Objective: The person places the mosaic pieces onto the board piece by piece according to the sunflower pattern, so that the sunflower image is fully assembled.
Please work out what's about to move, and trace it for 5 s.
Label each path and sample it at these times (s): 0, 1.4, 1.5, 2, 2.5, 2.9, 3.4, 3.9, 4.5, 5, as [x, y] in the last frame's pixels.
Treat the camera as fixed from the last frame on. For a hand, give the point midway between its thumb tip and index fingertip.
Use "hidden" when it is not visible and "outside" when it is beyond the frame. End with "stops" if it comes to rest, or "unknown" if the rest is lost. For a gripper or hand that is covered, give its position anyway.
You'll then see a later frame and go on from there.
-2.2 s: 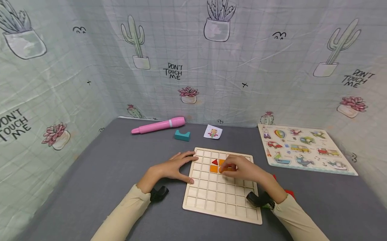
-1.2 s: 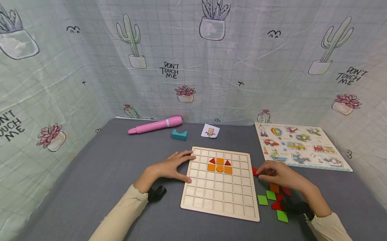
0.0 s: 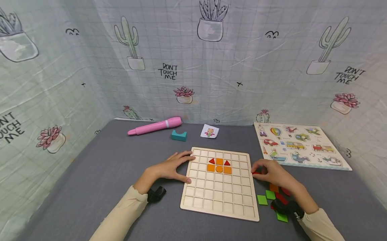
red triangle tile: [255, 174] [234, 178] [231, 178] [228, 179] stops
orange square tile: [274, 188] [274, 188] [274, 188] [274, 188] [274, 188] [274, 188] [274, 188] [273, 189] [263, 184] [262, 182]
right hand: [252, 175] [232, 181] [230, 181] [226, 181] [226, 180] [237, 179] [256, 184] [269, 190] [260, 186] [257, 184]

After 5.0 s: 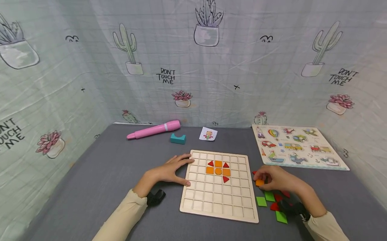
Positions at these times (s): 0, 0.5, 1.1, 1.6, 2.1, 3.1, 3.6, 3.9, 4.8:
orange square tile: [260, 183] [247, 179] [223, 179] [218, 179] stops
right hand: [256, 185] [242, 182] [220, 181] [217, 182] [216, 182] [246, 174] [260, 175] [265, 178] [257, 174]

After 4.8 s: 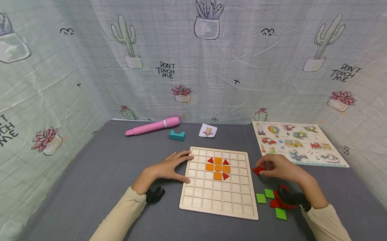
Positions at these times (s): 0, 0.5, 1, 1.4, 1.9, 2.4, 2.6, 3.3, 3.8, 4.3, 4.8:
red triangle tile: [262, 169] [242, 168] [221, 170] [209, 172] stops
right hand: [257, 171] [238, 171] [217, 173] [206, 175] [207, 176] [207, 176] [207, 176] [217, 179] [238, 186] [254, 189] [261, 194]

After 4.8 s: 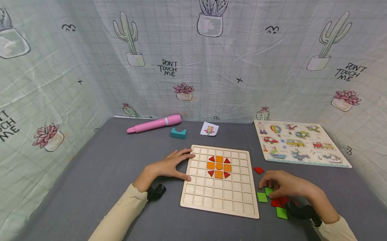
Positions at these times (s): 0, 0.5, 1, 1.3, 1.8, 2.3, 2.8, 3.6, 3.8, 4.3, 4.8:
green square tile: [270, 191] [267, 188] [257, 184] [245, 185] [224, 187] [222, 186] [219, 184] stops
right hand: [263, 194] [262, 192] [253, 189] [242, 190] [222, 192] [221, 191] [216, 188] [236, 180] [245, 176] [254, 172] [255, 173]

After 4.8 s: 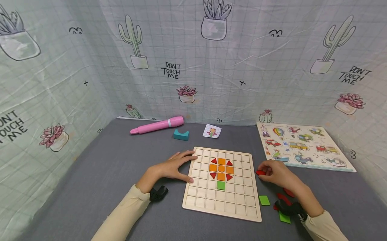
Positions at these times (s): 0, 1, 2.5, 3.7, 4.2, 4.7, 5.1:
red quarter-circle tile: [261, 173] [245, 178] [231, 189] stops
red quarter-circle tile: hidden hidden hidden [281, 197] [276, 193] [274, 189] [265, 186]
right hand: [258, 176] [243, 182] [233, 191] [277, 198] [272, 194] [270, 191] [259, 189]

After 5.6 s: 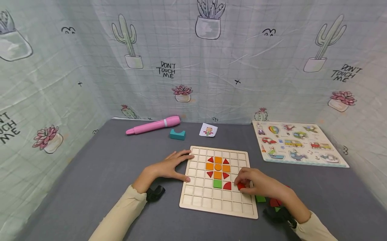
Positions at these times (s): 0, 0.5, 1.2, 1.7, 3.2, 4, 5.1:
red quarter-circle tile: [284, 188] [284, 188] hidden hidden [278, 183] [273, 182] [238, 178]
right hand: [236, 189] [234, 189] [239, 187] [260, 183] [276, 185] [272, 185] [236, 182]

